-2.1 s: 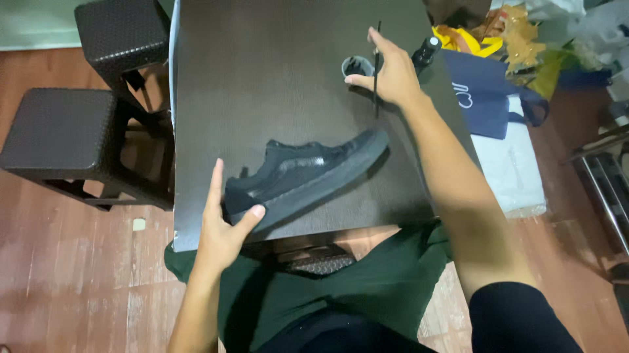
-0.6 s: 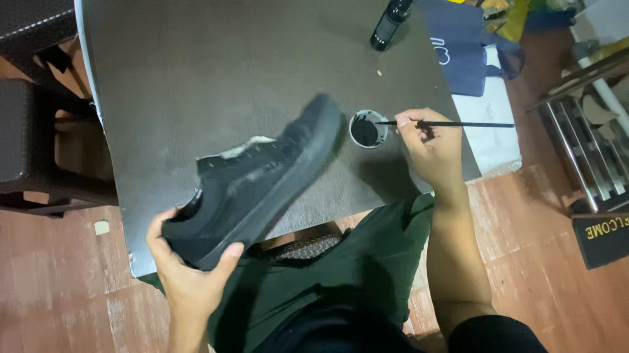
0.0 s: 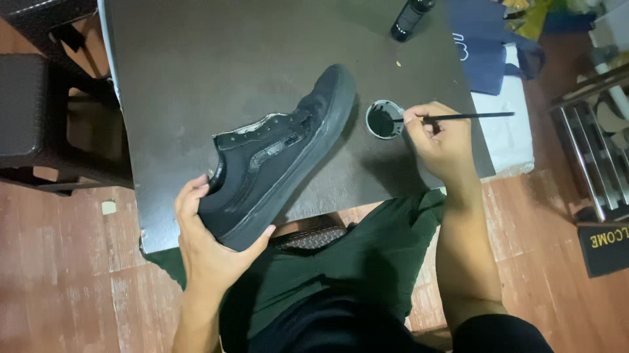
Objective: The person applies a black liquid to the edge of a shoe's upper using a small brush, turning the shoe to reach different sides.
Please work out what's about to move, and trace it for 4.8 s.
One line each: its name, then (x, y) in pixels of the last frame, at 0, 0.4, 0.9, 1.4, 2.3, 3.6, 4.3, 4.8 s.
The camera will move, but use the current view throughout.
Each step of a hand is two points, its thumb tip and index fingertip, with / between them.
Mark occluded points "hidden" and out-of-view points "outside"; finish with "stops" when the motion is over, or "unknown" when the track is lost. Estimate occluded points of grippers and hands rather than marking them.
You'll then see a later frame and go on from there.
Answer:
black sneaker: (275, 163) (274, 162) (282, 154) (282, 153) (289, 153) stops
thin black paintbrush: (454, 117) (447, 132) (333, 236) (307, 253) (326, 245) (339, 235) (355, 197) (366, 202)
right hand: (412, 117)/(404, 124) (436, 125)/(430, 119) (275, 214)/(277, 213) (260, 228)/(250, 227) (273, 218)/(263, 216) (284, 203)/(278, 205) (317, 174)/(311, 171) (318, 168)/(310, 167)

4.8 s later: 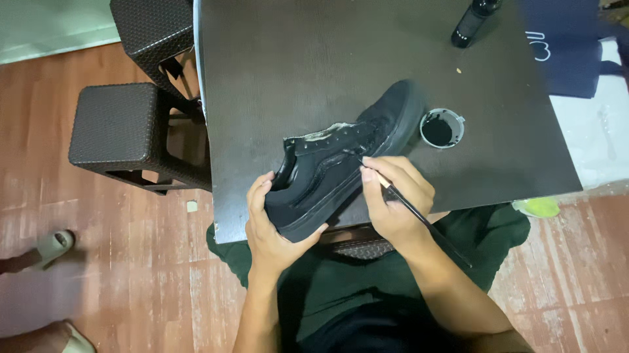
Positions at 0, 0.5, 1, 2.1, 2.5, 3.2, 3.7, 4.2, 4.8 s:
thin black paintbrush: (411, 208) (409, 202) (400, 219) (427, 185) (495, 121) (512, 176) (374, 247) (384, 236) (406, 220)
right hand: (363, 173)/(356, 172) (365, 175)/(359, 172) (343, 191)/(333, 193) (406, 158)/(397, 165) (458, 122)/(448, 125) (469, 144)/(460, 141) (335, 220)/(327, 215) (340, 210)/(333, 206) (359, 189)/(353, 182)

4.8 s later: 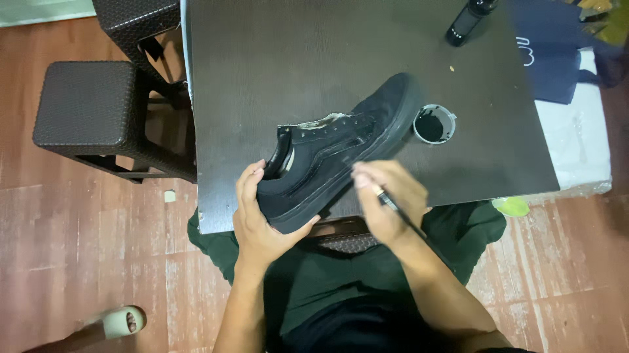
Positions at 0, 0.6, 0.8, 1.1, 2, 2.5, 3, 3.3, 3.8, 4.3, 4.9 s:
thin black paintbrush: (401, 214) (397, 219) (369, 240) (408, 210) (392, 207) (390, 211) (373, 224) (383, 235) (388, 237) (387, 234) (379, 242)
right hand: (354, 181)/(348, 174) (350, 183)/(345, 177) (324, 214)/(316, 209) (362, 188)/(361, 178) (356, 185)/(348, 184) (355, 184)/(345, 183) (338, 198)/(326, 197) (343, 198)/(335, 192) (342, 203)/(334, 197) (345, 197)/(339, 189) (334, 212)/(324, 203)

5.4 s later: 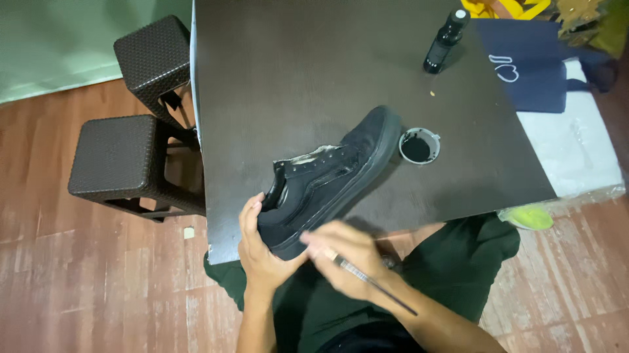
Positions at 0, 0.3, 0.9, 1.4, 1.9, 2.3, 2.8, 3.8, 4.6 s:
thin black paintbrush: (356, 272) (398, 235) (391, 238) (394, 233) (393, 221) (364, 239) (359, 257) (361, 260) (364, 253)
right hand: (316, 245)/(306, 235) (354, 198)/(348, 192) (352, 202)/(343, 194) (354, 199)/(346, 191) (360, 195)/(352, 184) (330, 219)/(320, 211) (319, 230)/(310, 223) (320, 231)/(311, 223) (323, 224)/(314, 218)

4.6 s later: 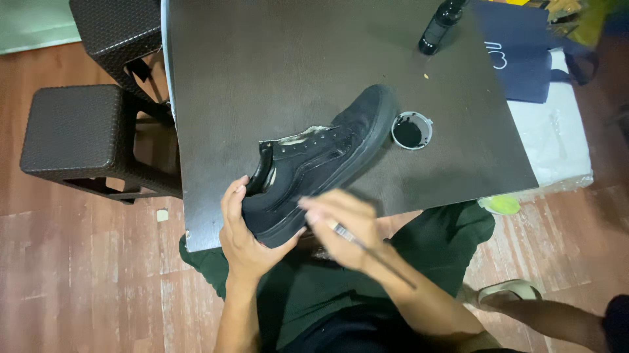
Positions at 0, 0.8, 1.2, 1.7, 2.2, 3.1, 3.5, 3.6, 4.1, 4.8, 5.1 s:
thin black paintbrush: (356, 242) (390, 222) (380, 223) (383, 207) (476, 122) (493, 161) (396, 200) (382, 227) (353, 249) (353, 242) (346, 221)
right hand: (313, 212)/(304, 205) (356, 184)/(351, 169) (341, 192)/(334, 178) (351, 182)/(344, 172) (432, 120)/(426, 119) (447, 142)/(442, 142) (365, 177)/(358, 171) (342, 194)/(333, 188) (311, 216)/(301, 212) (309, 212)/(302, 206) (319, 199)/(310, 189)

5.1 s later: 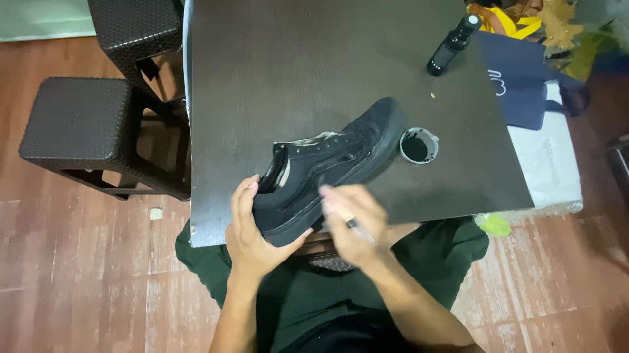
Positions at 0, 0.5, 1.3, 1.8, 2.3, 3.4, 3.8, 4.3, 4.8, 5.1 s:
black sneaker: (328, 172) (327, 171) (331, 170) (329, 171) (330, 172) (321, 201) (319, 202) (312, 185) (311, 180) (307, 181)
thin black paintbrush: (356, 226) (369, 223) (368, 223) (367, 224) (352, 258) (496, 153) (490, 138) (470, 140) (489, 184) (436, 233)
left hand: (309, 229)/(257, 185) (309, 228)/(257, 183) (311, 228)/(260, 183) (310, 227)/(259, 184) (309, 229)/(254, 185) (275, 254)/(241, 198) (276, 255)/(235, 191) (261, 200)/(241, 140) (260, 191)/(246, 134) (258, 192)/(245, 135)
right hand: (330, 202)/(322, 192) (338, 200)/(330, 188) (335, 200)/(328, 196) (336, 204)/(328, 199) (315, 228)/(309, 223) (456, 139)/(449, 139) (449, 132)/(442, 138) (437, 139)/(433, 139) (451, 173)/(450, 181) (371, 222)/(365, 218)

